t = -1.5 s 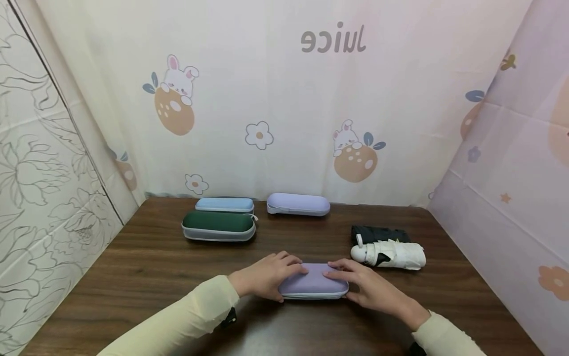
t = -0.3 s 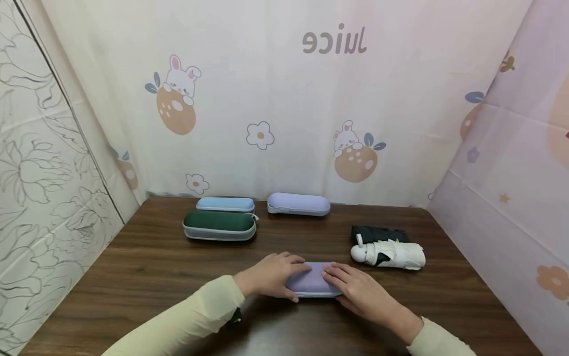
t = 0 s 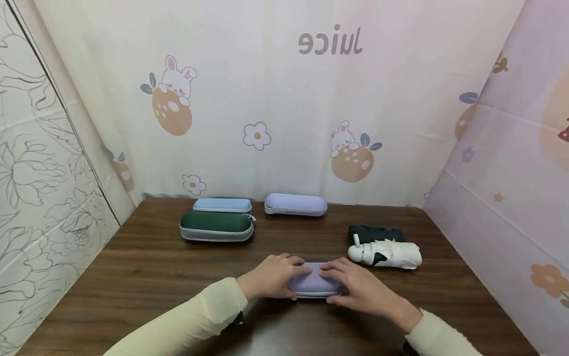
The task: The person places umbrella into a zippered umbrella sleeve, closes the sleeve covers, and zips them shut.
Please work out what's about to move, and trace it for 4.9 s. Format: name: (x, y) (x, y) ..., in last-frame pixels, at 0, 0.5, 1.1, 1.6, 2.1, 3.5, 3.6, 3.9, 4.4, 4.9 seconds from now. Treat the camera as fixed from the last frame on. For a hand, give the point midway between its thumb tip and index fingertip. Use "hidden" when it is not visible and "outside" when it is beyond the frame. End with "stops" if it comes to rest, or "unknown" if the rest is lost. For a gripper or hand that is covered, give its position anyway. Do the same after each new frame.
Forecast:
darker purple zippered umbrella case: (309, 280) (308, 280) (308, 280) (309, 280) (308, 280) (307, 281) (306, 283) (302, 288) stops
right hand: (333, 286) (327, 262) (330, 267) (341, 271) (344, 268) (356, 287) (354, 281) (340, 264) (329, 255) (332, 259)

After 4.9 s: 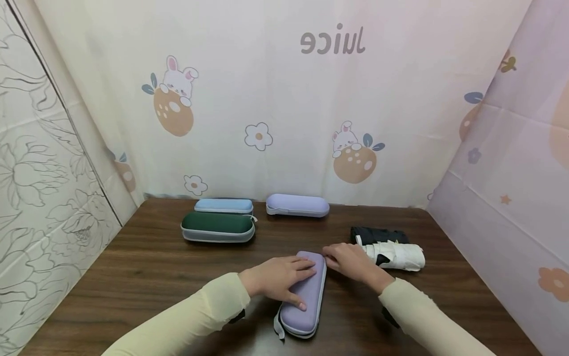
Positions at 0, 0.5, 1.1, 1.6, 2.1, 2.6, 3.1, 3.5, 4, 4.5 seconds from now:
left hand: (321, 290) (321, 291) (324, 289) (313, 284) (315, 288) (310, 286) (309, 285) (309, 286) (308, 288) (288, 284)
right hand: (334, 261) (341, 275) (339, 298) (339, 296) (343, 298) (356, 310) (357, 310) (356, 310) (345, 319) (349, 303)

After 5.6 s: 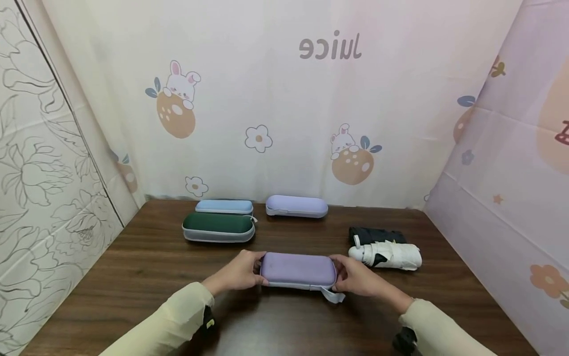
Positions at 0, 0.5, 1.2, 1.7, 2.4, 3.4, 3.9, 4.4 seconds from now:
darker purple zippered umbrella case: (299, 271) (300, 240) (299, 225) stops
left hand: (277, 270) (281, 239) (284, 228) (283, 229) (268, 215) (222, 228) (220, 229) (230, 228)
right hand: (338, 274) (337, 245) (337, 225) (336, 228) (339, 215) (391, 259) stops

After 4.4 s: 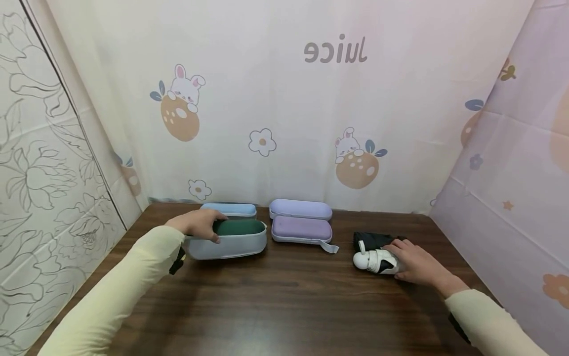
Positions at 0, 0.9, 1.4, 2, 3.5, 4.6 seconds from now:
dark green zippered umbrella case: (228, 239) (286, 256) (300, 267) stops
white folded umbrella: (391, 262) (391, 262) (391, 263) (391, 263) (366, 277) (341, 271)
left hand: (233, 232) (291, 247) (308, 254) stops
right hand: (399, 264) (399, 263) (399, 264) (398, 265) (375, 279) (350, 274)

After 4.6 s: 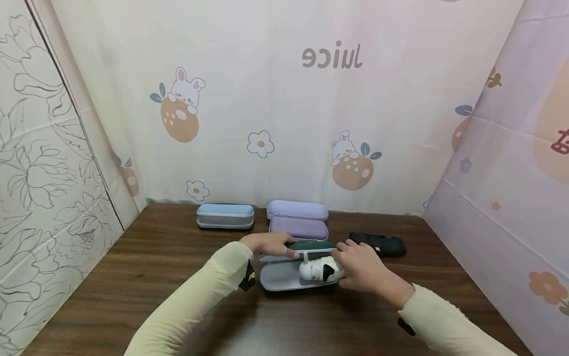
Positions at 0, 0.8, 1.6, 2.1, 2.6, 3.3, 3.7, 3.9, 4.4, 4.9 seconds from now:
white folded umbrella: (337, 269) (312, 274) (307, 275) (306, 279) (306, 279) hidden hidden hidden hidden hidden
left hand: (307, 250) (312, 248) (314, 249) (316, 255) (316, 265) (318, 275) (316, 275) (315, 275) (292, 257) (284, 261)
right hand: (346, 272) (322, 275) (317, 272) (336, 262) (331, 276) (329, 273) (327, 275) (322, 275) stops

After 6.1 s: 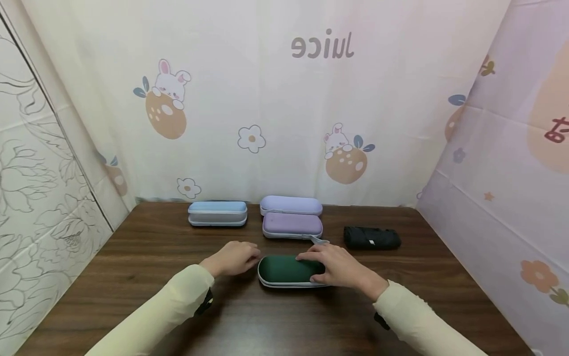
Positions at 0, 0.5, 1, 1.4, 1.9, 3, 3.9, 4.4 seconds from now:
left hand: (266, 263) (261, 276) (270, 279) (277, 281) (277, 276) (270, 279) (263, 280) (273, 289)

